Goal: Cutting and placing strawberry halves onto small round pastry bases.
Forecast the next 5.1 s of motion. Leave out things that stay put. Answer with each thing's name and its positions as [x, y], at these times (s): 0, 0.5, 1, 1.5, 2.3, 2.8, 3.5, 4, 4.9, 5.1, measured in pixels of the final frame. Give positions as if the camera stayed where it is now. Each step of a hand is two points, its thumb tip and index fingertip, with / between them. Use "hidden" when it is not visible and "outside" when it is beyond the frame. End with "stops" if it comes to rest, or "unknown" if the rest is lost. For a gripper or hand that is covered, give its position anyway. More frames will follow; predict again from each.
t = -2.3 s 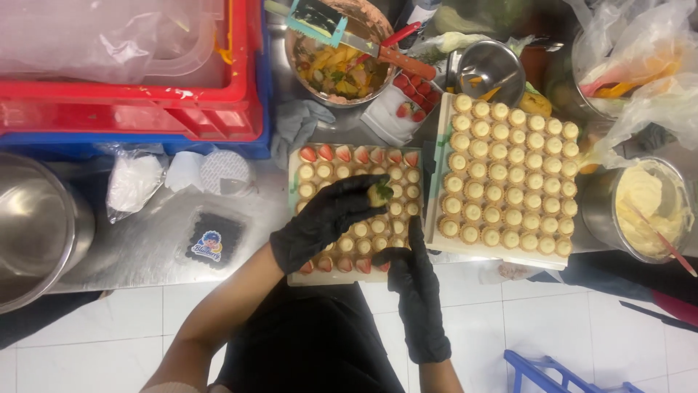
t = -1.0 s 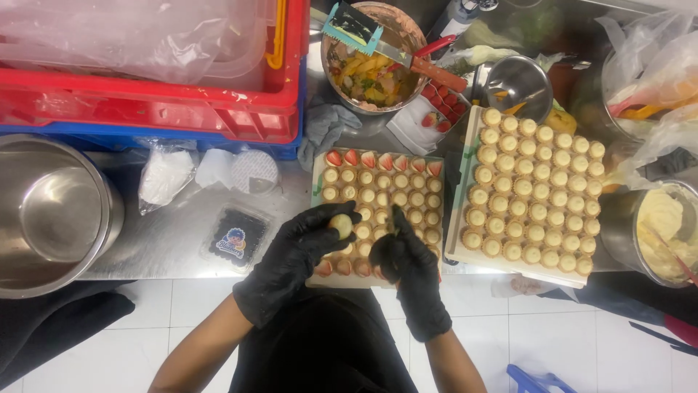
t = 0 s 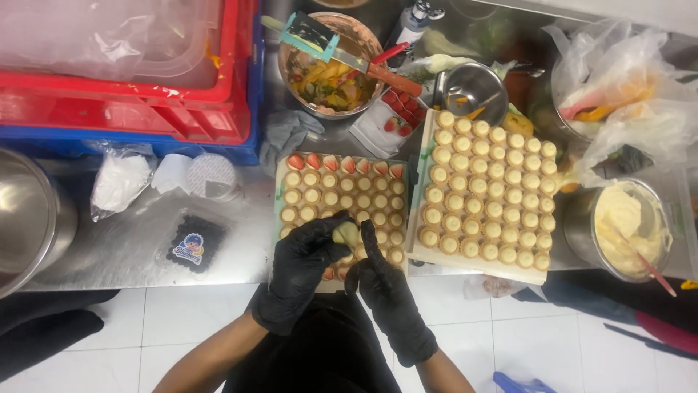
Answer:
small knife with orange handle: [356, 253] [355, 254] [396, 248] [454, 227] [432, 216] [431, 224] [432, 214] [456, 245] [457, 201] [474, 207]
tray of cream-filled pastry bases: [485, 196] [485, 196] [485, 196] [485, 196] [499, 189] [503, 188] [504, 185] [518, 189] [506, 187] [509, 186]
pale strawberry, cut to a half: [346, 234] [350, 244] [363, 248] [396, 248] [398, 262] [401, 267] [402, 258] [409, 251] [428, 208] [440, 212]
strawberry half: hidden hidden [383, 249] [448, 235] hidden hidden hidden [464, 236] stops
left hand: [342, 252]/[342, 222] [347, 258]/[356, 235] [375, 260]/[381, 239] [421, 252]/[418, 234] [410, 263]/[405, 242] [411, 260]/[413, 255] [415, 252]/[415, 256] [426, 264]/[409, 228] [445, 209]/[438, 202] [446, 205]/[439, 196]
right hand: [358, 272]/[368, 226] [349, 265]/[370, 220] [382, 273]/[385, 234] [450, 234]/[447, 221] [444, 233]/[447, 222] [441, 239]/[443, 226] [445, 225]/[443, 215] [463, 257]/[457, 241] [463, 221]/[464, 215] [472, 224]/[479, 213]

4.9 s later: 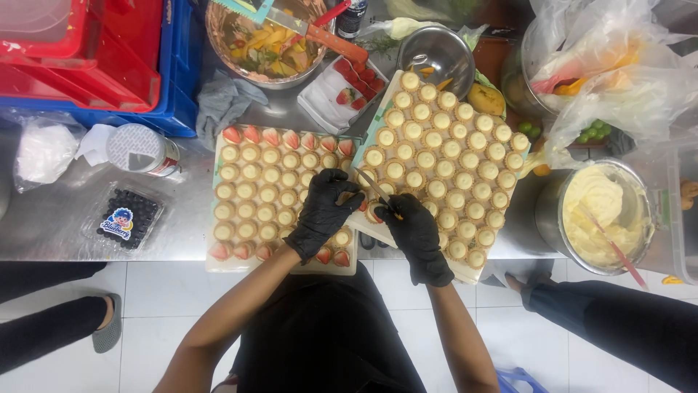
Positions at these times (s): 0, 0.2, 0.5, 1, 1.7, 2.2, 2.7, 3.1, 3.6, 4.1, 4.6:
small knife with orange handle: [374, 189] [387, 197] [402, 270] [386, 271] [323, 266] [316, 279] [312, 247] [285, 65] [271, 53] [279, 253] [304, 269]
pale strawberry, cut to a half: [349, 196] [360, 200] [362, 215] stops
pale strawberry, cut to a half: hidden hidden hidden [356, 94] [305, 241] [297, 279] [276, 262] [230, 252] [225, 250] [242, 235] [288, 258]
leafy strawberry top: hidden hidden hidden hidden hidden [315, 277] [306, 233] hidden hidden hidden hidden
left hand: [360, 197]/[355, 190] [359, 194]/[353, 183] [345, 113]/[340, 98] [353, 96]/[354, 87] [307, 263]/[310, 221] [300, 292]/[297, 271] [277, 283]/[282, 236] [238, 265]/[241, 227] [221, 258]/[228, 225] [253, 254]/[238, 217] [299, 282]/[295, 249]
right hand: [378, 211]/[384, 205] [383, 215]/[394, 203] [394, 282]/[396, 259] [404, 300]/[388, 275] [338, 288]/[336, 239] [336, 300]/[328, 252] [326, 278]/[316, 230] [297, 81]/[295, 47] [275, 46]/[275, 65] [286, 293]/[276, 236] [314, 291]/[316, 235]

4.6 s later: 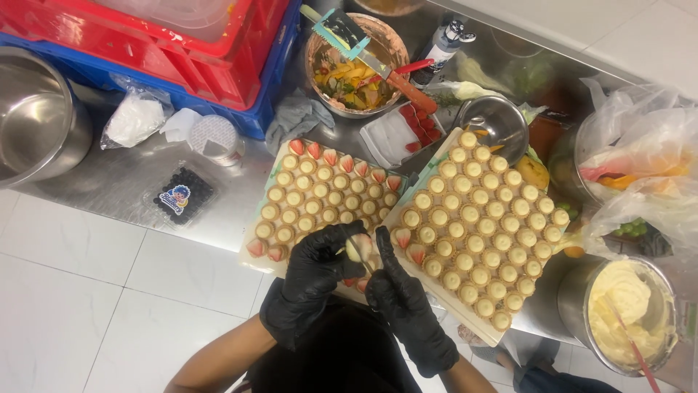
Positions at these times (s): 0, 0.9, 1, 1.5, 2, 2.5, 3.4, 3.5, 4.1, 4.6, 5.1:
small knife with orange handle: [366, 262] [416, 270] [420, 272] [461, 265] [465, 259] [448, 242] [471, 255] [475, 255] [476, 345] [429, 301] [441, 307]
pale strawberry, cut to a half: [358, 248] [385, 266] [389, 274] [412, 280] [402, 266] [399, 266] [458, 270] [459, 272] [464, 281] stops
strawberry half: hidden [404, 269] [409, 281] [431, 284] [453, 260] [443, 254] [442, 266] stops
pale strawberry, cut to a half: hidden hidden hidden hidden hidden hidden hidden hidden hidden [415, 150] [414, 135]
left hand: [364, 271]/[365, 242] [395, 275]/[403, 248] [403, 282]/[408, 259] [423, 289]/[428, 279] [413, 275]/[420, 261] [405, 268]/[407, 242] [386, 228]/[388, 195] [378, 204]/[380, 176] [428, 146]/[420, 146] [413, 151]/[410, 137] [415, 148]/[415, 125]
right hand: [373, 284]/[382, 235] [416, 293]/[413, 258] [420, 299]/[411, 268] [447, 284]/[442, 273] [453, 264]/[456, 254] [443, 261]/[454, 258] [464, 270]/[470, 262] [465, 273]/[474, 265] [454, 351]/[463, 335] [416, 317]/[420, 292] [428, 336]/[426, 309]

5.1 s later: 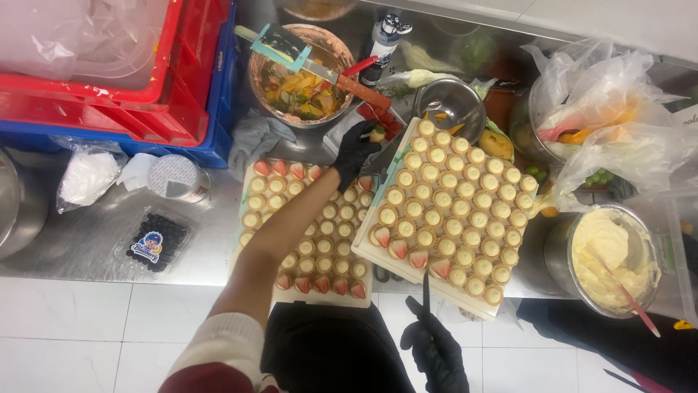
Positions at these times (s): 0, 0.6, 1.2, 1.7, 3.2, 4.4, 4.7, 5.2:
small knife with orange handle: [426, 303] [349, 291] [162, 347] [119, 355] [139, 327] [124, 365] [135, 359] [169, 332]
pale strawberry, cut to a half: [375, 134] [326, 270] [106, 384] [75, 378] [127, 354] [107, 351] [121, 345] [140, 339]
left hand: [379, 147]/[375, 124] [331, 294]/[331, 248] [131, 389]/[91, 368] outside/[53, 376] [102, 374]/[108, 337] [112, 364]/[102, 336] [130, 360]/[114, 329] [149, 356]/[141, 329]
right hand: [418, 335]/[412, 308] [359, 316]/[362, 258] [178, 358]/[146, 337] [124, 372]/[111, 349] [139, 361]/[128, 339] [132, 378]/[108, 335] [159, 366]/[127, 323] [185, 349]/[154, 302]

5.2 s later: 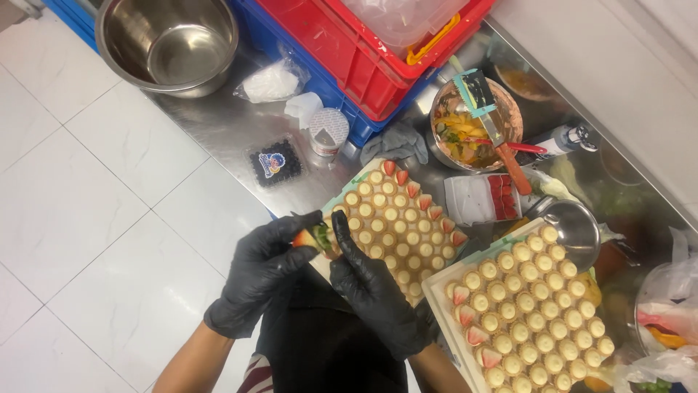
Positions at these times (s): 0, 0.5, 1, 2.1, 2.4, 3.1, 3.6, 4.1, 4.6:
small knife with orange handle: [330, 249] [358, 242] [391, 219] [386, 241] [380, 265] [395, 299] [444, 316] [463, 390] [517, 377]
pale strawberry, cut to a half: [310, 238] [335, 242] [343, 228] [358, 223] [367, 238] [383, 278] [391, 285] [405, 337] [410, 340]
strawberry half: hidden hidden hidden hidden hidden hidden [422, 308] [441, 363] [494, 367]
leafy strawberry top: [323, 235] [360, 240] [354, 223] hidden hidden hidden hidden hidden hidden
left hand: [310, 256]/[312, 231] [329, 246]/[342, 215] [333, 221]/[349, 207] [361, 232]/[366, 207] [373, 252]/[378, 219] [397, 304]/[401, 279] [416, 303]/[427, 283] [450, 361]/[458, 345] [461, 358]/[470, 346]
right hand: [333, 270]/[336, 218] [361, 262]/[355, 225] [365, 240]/[366, 200] [400, 252]/[397, 214] [385, 289]/[399, 244] [394, 303]/[419, 261] [437, 328]/[435, 288] [442, 380]/[460, 370] [503, 375]/[510, 368]

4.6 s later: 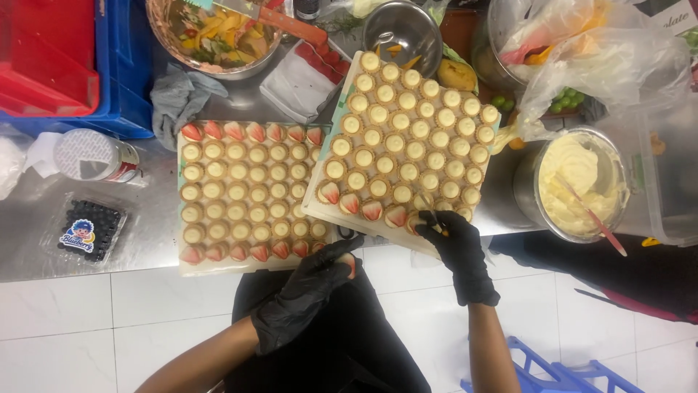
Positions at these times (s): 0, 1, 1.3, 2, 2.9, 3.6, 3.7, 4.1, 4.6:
small knife with orange handle: [433, 218] [462, 220] [457, 225] [431, 305] hidden [296, 288] [282, 272] [290, 283] [273, 274]
pale strawberry, cut to a half: [346, 264] [449, 236] [438, 233] [458, 243] stops
strawberry half: [417, 224] [427, 237] stops
red strawberry: hidden hidden hidden hidden [320, 81] [255, 260] [252, 263] [265, 283] [239, 284]
left hand: [349, 269]/[361, 244] [386, 291]/[391, 248] [313, 207]/[309, 178] [336, 51]/[347, 54] [315, 81]/[316, 67] [259, 281]/[261, 237] [259, 285]/[259, 243] [267, 300]/[264, 269] [247, 303]/[252, 270]
right hand: [420, 229]/[425, 215] [449, 237]/[454, 228] [445, 236]/[450, 225] [419, 327]/[418, 308] unknown

